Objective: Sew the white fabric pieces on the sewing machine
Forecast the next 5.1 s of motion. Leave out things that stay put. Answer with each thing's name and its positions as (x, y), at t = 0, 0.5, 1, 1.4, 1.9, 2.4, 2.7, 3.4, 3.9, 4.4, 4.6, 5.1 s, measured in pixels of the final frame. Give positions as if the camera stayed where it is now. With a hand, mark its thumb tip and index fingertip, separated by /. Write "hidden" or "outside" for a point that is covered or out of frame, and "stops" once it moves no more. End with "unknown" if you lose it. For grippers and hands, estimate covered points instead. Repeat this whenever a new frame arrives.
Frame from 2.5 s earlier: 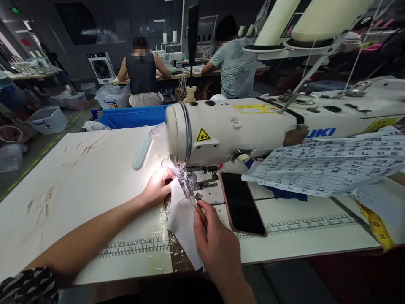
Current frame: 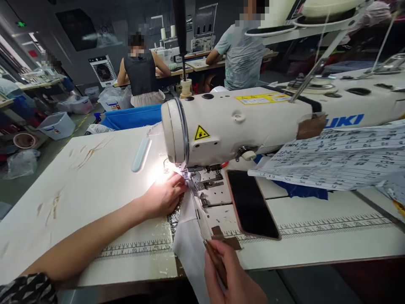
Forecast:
wooden-handled awl: (211, 252) (211, 248) (212, 245) (212, 243) (204, 233) (196, 220) (195, 221) (232, 228) (232, 228) (234, 227) (224, 222) (187, 217)
white fabric piece: (189, 232) (195, 231) (192, 230) (192, 226) (190, 214) (186, 202) (182, 199) (177, 183) (171, 176) (171, 171) (171, 167) (173, 168)
left hand: (178, 192)/(186, 191) (180, 203)/(190, 194) (183, 206)/(190, 191) (187, 208)/(190, 192) (187, 214)/(191, 196) (183, 205)/(186, 192) (178, 195)/(183, 190) (185, 209)/(189, 196) (187, 211)/(189, 197) (186, 205)/(186, 197) (184, 201)/(182, 200) (183, 199)/(181, 201)

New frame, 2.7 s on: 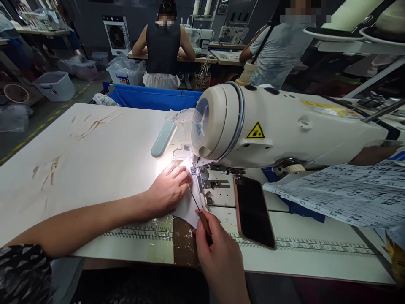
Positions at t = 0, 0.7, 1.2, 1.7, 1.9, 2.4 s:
wooden-handled awl: (202, 218) (234, 231) (235, 231) (237, 230) (229, 224) (194, 212)
white fabric piece: (189, 193) (186, 177) (182, 168) (182, 162) stops
left hand: (186, 188)/(191, 184) (191, 204)/(196, 192) (193, 205)/(196, 193) (192, 200)/(192, 191) (191, 195)/(187, 193) (189, 193)/(185, 194)
right hand: (205, 219)/(198, 212) (225, 229)/(220, 223) (225, 229)/(221, 223) (225, 229)/(225, 218) (223, 230)/(226, 215) (189, 210)/(187, 199)

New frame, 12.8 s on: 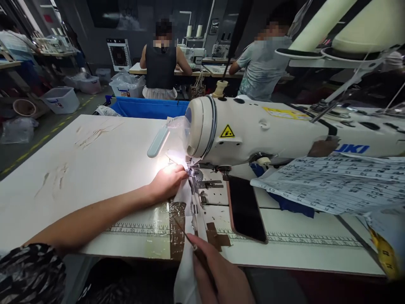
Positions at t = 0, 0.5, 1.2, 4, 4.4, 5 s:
wooden-handled awl: (196, 251) (200, 204) (198, 199) hidden hidden (209, 226)
white fabric piece: (189, 236) (190, 218) (188, 212) (196, 249) (194, 248) (192, 236)
left hand: (185, 177)/(184, 182) (190, 182)/(185, 184) (188, 181)/(186, 182) (179, 192)/(190, 186) (186, 185)/(186, 186) (182, 184)/(187, 185)
right hand: (202, 250)/(188, 230) (205, 210)/(200, 199) (204, 204)/(197, 195) unknown

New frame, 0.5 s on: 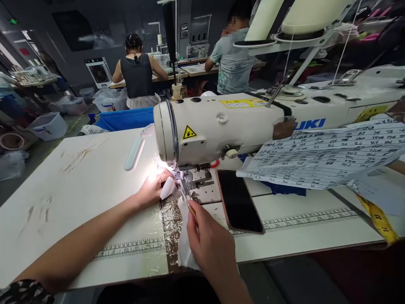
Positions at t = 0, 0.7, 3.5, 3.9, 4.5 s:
wooden-handled awl: (189, 207) (187, 202) hidden hidden (203, 228)
white fabric piece: (184, 224) (181, 218) (194, 256) (191, 255) (188, 243)
left hand: (178, 186)/(174, 189) (176, 185)/(175, 186) (169, 198)/(180, 190) (174, 189)/(177, 190) (171, 189)/(177, 189)

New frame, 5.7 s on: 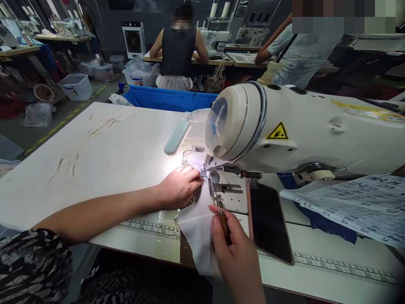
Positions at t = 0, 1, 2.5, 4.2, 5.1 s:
wooden-handled awl: (221, 217) (220, 215) (216, 205) (224, 259) (224, 244)
white fabric piece: (201, 225) (196, 211) (195, 206) (198, 232) (203, 226)
left hand: (195, 188)/(200, 185) (202, 178)/(198, 183) (201, 178)/(201, 181) (198, 195)/(204, 189) (197, 203)/(206, 187)
right hand: (214, 216)/(208, 207) (228, 220)/(218, 207) (221, 208)/(214, 199) (224, 270)/(218, 252) (232, 256)/(221, 237)

